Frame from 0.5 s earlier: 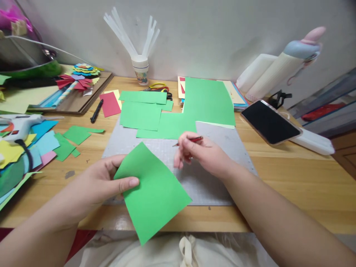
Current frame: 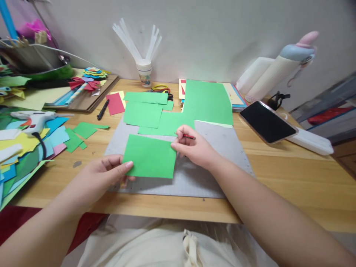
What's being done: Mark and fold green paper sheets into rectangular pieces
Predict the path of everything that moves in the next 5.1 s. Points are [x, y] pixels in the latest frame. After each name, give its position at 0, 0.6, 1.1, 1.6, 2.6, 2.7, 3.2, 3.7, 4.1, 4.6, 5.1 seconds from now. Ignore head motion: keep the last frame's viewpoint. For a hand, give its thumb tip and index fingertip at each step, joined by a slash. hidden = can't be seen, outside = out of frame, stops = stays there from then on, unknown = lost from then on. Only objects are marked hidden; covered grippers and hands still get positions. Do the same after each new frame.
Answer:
green paper rectangle: [150, 156] [143, 168] [118, 165] [125, 171] [133, 162] [134, 165] [124, 172] [125, 172] [118, 186] [141, 143] [156, 149]
red pencil: [187, 136] [175, 146] [168, 143] [149, 142] [150, 140] [154, 146] [150, 157] [140, 150] [138, 161] [154, 154] [170, 146]
left hand: [134, 166]/[129, 176] [121, 178]/[116, 186] [108, 169]/[110, 168] [92, 193]/[92, 177] [102, 205]/[109, 188] [103, 206]/[111, 189] [116, 205]/[120, 180] [110, 203]/[115, 182] [111, 169]/[112, 171] [119, 161]/[115, 166] [126, 171]/[125, 179]
right hand: [170, 146]/[180, 140] [159, 153]/[172, 147] [151, 141]/[164, 146] [136, 155]/[145, 147] [142, 149]/[145, 144] [145, 153]/[151, 148] [136, 163]/[149, 160] [131, 160]/[135, 156] [133, 171]/[135, 168] [148, 147]/[152, 142] [151, 152]/[154, 145]

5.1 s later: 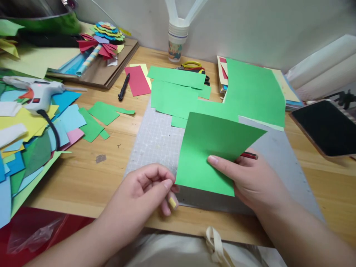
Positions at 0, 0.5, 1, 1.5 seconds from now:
green paper rectangle: [212, 152] [210, 157] [203, 156] [204, 154]
red pencil: [243, 154] [241, 157] [233, 155] [235, 157]
left hand: [177, 181]/[172, 188] [181, 193]/[171, 196] [180, 200]/[173, 202] [173, 202]/[169, 203]

